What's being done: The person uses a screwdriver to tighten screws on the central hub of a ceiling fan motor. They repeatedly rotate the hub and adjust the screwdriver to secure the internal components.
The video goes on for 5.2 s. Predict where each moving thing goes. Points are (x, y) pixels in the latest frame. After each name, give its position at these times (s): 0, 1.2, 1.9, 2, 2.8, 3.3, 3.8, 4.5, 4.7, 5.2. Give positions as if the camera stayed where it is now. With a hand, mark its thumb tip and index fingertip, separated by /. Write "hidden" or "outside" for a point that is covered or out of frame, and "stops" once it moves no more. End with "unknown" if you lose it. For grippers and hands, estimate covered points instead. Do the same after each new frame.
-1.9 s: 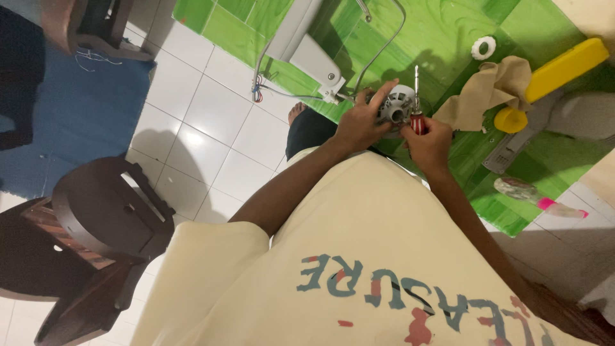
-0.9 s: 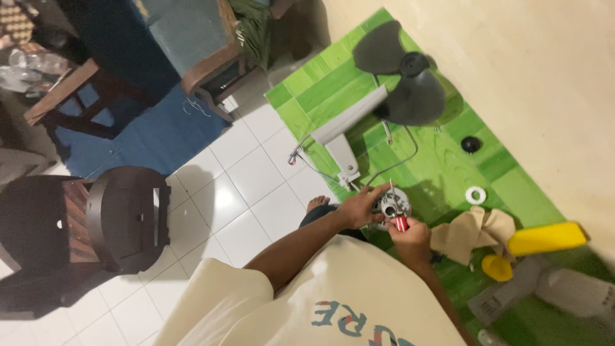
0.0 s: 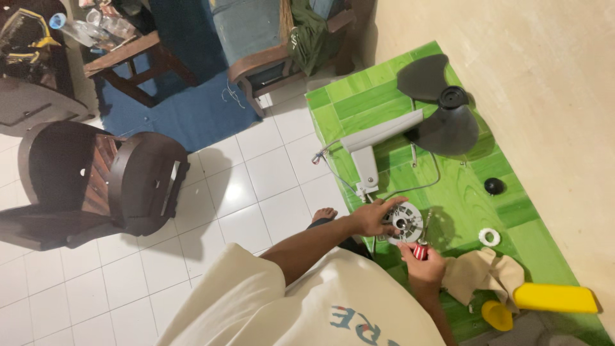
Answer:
fan motor with round white vented cover: (404, 222) (405, 222) (408, 224) (410, 225) (413, 223) (414, 222) (414, 224) (397, 215) (402, 211) (402, 209)
screwdriver with stars-and-stripes handle: (421, 245) (417, 243) (420, 239) (423, 239) (432, 232) (424, 236) (425, 239) (409, 230) (415, 227) (414, 224)
left hand: (396, 234)/(406, 198) (402, 238)/(409, 199) (403, 238)/(413, 200) (403, 239)/(413, 201) (408, 237)/(415, 199) (409, 235)/(413, 198) (406, 237)/(412, 202) (389, 220)/(378, 195) (385, 222)/(380, 198) (383, 217)/(382, 209)
right hand: (403, 243)/(408, 243) (405, 239)/(410, 236) (406, 239)/(411, 237) (408, 240)/(413, 238) (412, 235)/(415, 238) (415, 236)/(426, 243) (413, 239)/(423, 248) (398, 226)/(408, 235) (402, 223)/(409, 228) (402, 221)/(407, 223)

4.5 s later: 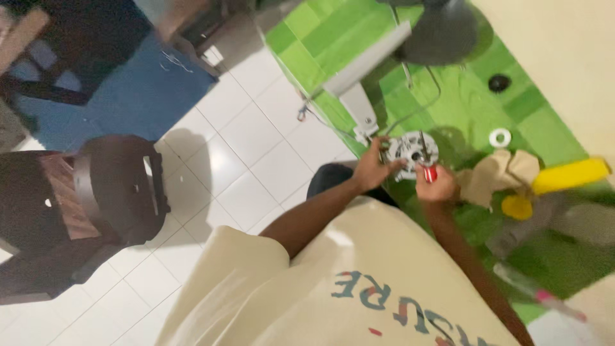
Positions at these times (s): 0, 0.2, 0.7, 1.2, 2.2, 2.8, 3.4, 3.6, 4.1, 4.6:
screwdriver with stars-and-stripes handle: (430, 167) (436, 163) (435, 160) (434, 168) (432, 169) (451, 168) (451, 164) (449, 161) stops
left hand: (405, 163)/(387, 137) (401, 166)/(390, 140) (398, 160)/(395, 150) (386, 140)/(388, 154) (383, 140)/(386, 154) (389, 141)/(388, 153) (387, 139)/(387, 156) (384, 139)/(384, 155) stops
right hand: (417, 166)/(429, 173) (421, 161)/(429, 165) (420, 160)/(427, 161) (419, 165)/(425, 166) (423, 163)/(430, 163) (431, 164)/(436, 164) (429, 159)/(433, 158) stops

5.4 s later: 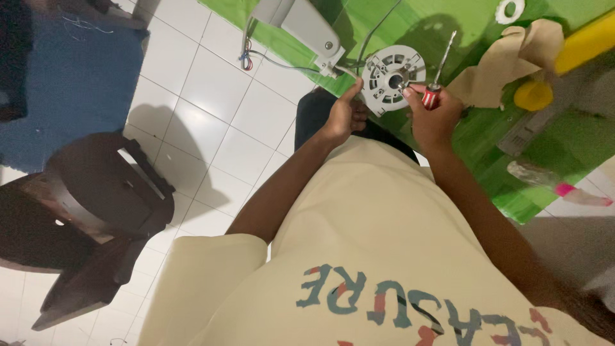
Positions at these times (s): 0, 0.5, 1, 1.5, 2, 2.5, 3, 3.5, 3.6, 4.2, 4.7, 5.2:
fan motor with round white vented cover: (393, 78) (394, 74) (395, 75) (396, 70) (401, 73) (402, 74) (400, 75) (402, 73) (402, 70) (403, 60) (391, 49) (391, 53)
screwdriver with stars-and-stripes handle: (433, 88) (436, 85) (435, 87) (408, 99) (401, 96) (399, 99) (399, 102) (397, 95) (393, 97) (427, 112) (489, 82) (426, 87)
left hand: (359, 78)/(363, 99) (358, 74)/(359, 101) (357, 75)/(366, 99) (360, 76)/(374, 93) (365, 77)/(377, 90) (367, 77)/(376, 95) (377, 87)/(379, 87) (380, 84)/(382, 82) (383, 88)/(379, 79) (390, 77)/(381, 61) (375, 66)/(375, 62) (376, 71)/(381, 64)
right hand: (406, 92)/(411, 88) (407, 88)/(412, 85) (407, 88)/(410, 86) (391, 97)/(400, 96) (387, 92)/(395, 90) (385, 91)/(395, 90) (389, 92)/(396, 91) (388, 92)/(397, 91) (390, 97)/(393, 89) (404, 110)/(410, 105) (499, 109)/(511, 77) (442, 108)/(456, 66)

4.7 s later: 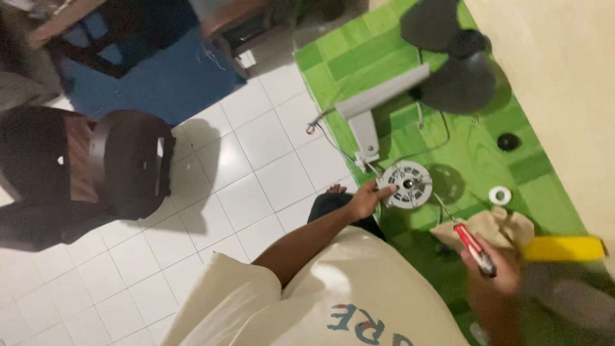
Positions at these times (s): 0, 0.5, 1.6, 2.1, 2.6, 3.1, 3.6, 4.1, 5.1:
fan motor with round white vented cover: (406, 185) (403, 187) (415, 195) (417, 196) (419, 196) (423, 195) (420, 205) (418, 199) (425, 202)
screwdriver with stars-and-stripes handle: (465, 236) (435, 213) (443, 207) (446, 210) (451, 214) (454, 216) (451, 219) (442, 216) (436, 204)
left hand: (391, 189)/(390, 186) (390, 192)/(393, 190) (398, 197)/(399, 194) (399, 198)/(401, 196) (402, 198)/(403, 194) (406, 197)/(406, 193) (405, 212)/(406, 196) (397, 182)/(403, 196) (413, 199)/(402, 192)
right hand: (466, 258)/(479, 240) (440, 230)/(458, 209) (450, 222)/(466, 208) (455, 224)/(475, 210) (460, 227)/(482, 214) (463, 233)/(483, 219) (459, 229)/(481, 222) (448, 232)/(465, 222) (434, 215)/(474, 218)

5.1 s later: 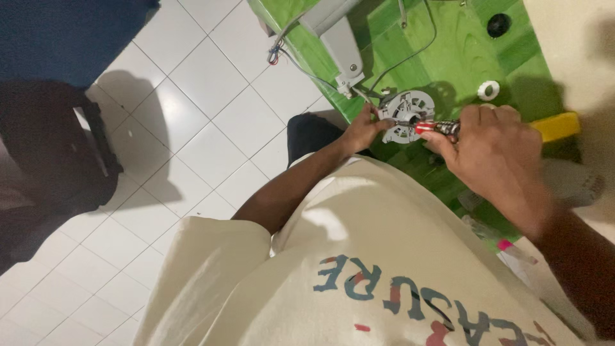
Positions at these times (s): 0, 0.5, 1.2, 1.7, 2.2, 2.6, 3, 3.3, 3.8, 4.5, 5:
fan motor with round white vented cover: (407, 116) (411, 111) (407, 109) (412, 107) (417, 118) (415, 118) (412, 116) (416, 116) (424, 109) (413, 98) (427, 74)
screwdriver with stars-and-stripes handle: (426, 127) (445, 132) (452, 118) (467, 114) (471, 128) (466, 141) (465, 131) (463, 134) (468, 140) (429, 116) (458, 85)
left hand: (394, 118)/(380, 113) (395, 114)/(380, 130) (399, 107)/(382, 121) (407, 105)/(385, 120) (415, 110)/(392, 118) (418, 112)/(392, 119) (420, 110)/(391, 116) (420, 110)/(394, 120) (413, 104)/(401, 117) (404, 100)/(399, 106) (424, 76)/(422, 73)
right hand: (427, 140)/(473, 129) (450, 157)/(488, 141) (463, 134)/(502, 122) (483, 130)/(501, 102) (494, 145)/(503, 110) (482, 151)/(489, 160) (485, 153)/(504, 141) (473, 154)/(492, 135) (470, 155)/(483, 145) (402, 116)/(417, 96) (434, 88)/(447, 82)

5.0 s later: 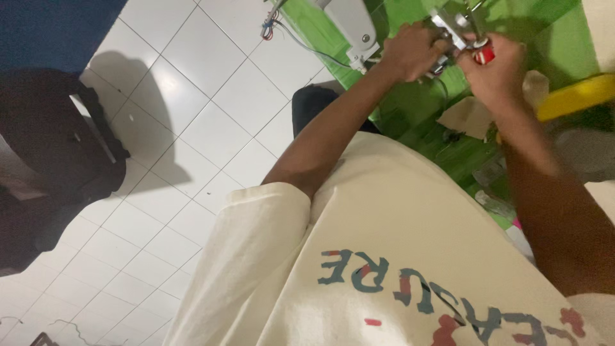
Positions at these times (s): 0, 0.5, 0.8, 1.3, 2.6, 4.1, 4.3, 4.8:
fan motor with round white vented cover: (445, 40) (446, 38) (448, 42) (447, 41) (434, 58) (432, 72) (430, 69) (421, 72)
screwdriver with stars-and-stripes handle: (481, 50) (481, 41) (485, 37) (480, 39) (438, 87) (487, 80) (479, 85) (484, 77)
left hand: (441, 43)/(438, 39) (439, 71)/(426, 18) (445, 74)/(435, 20) (443, 71)/(437, 18) (414, 79)/(405, 64) (416, 82)/(405, 69) (415, 83)/(403, 71) (412, 79)/(397, 66)
right hand: (454, 56)/(469, 48) (467, 56)/(474, 56) (458, 57)/(472, 47) (463, 50)/(476, 49) (436, 101)/(437, 75) (486, 95)/(521, 66) (480, 103)/(507, 81) (505, 96)/(532, 70)

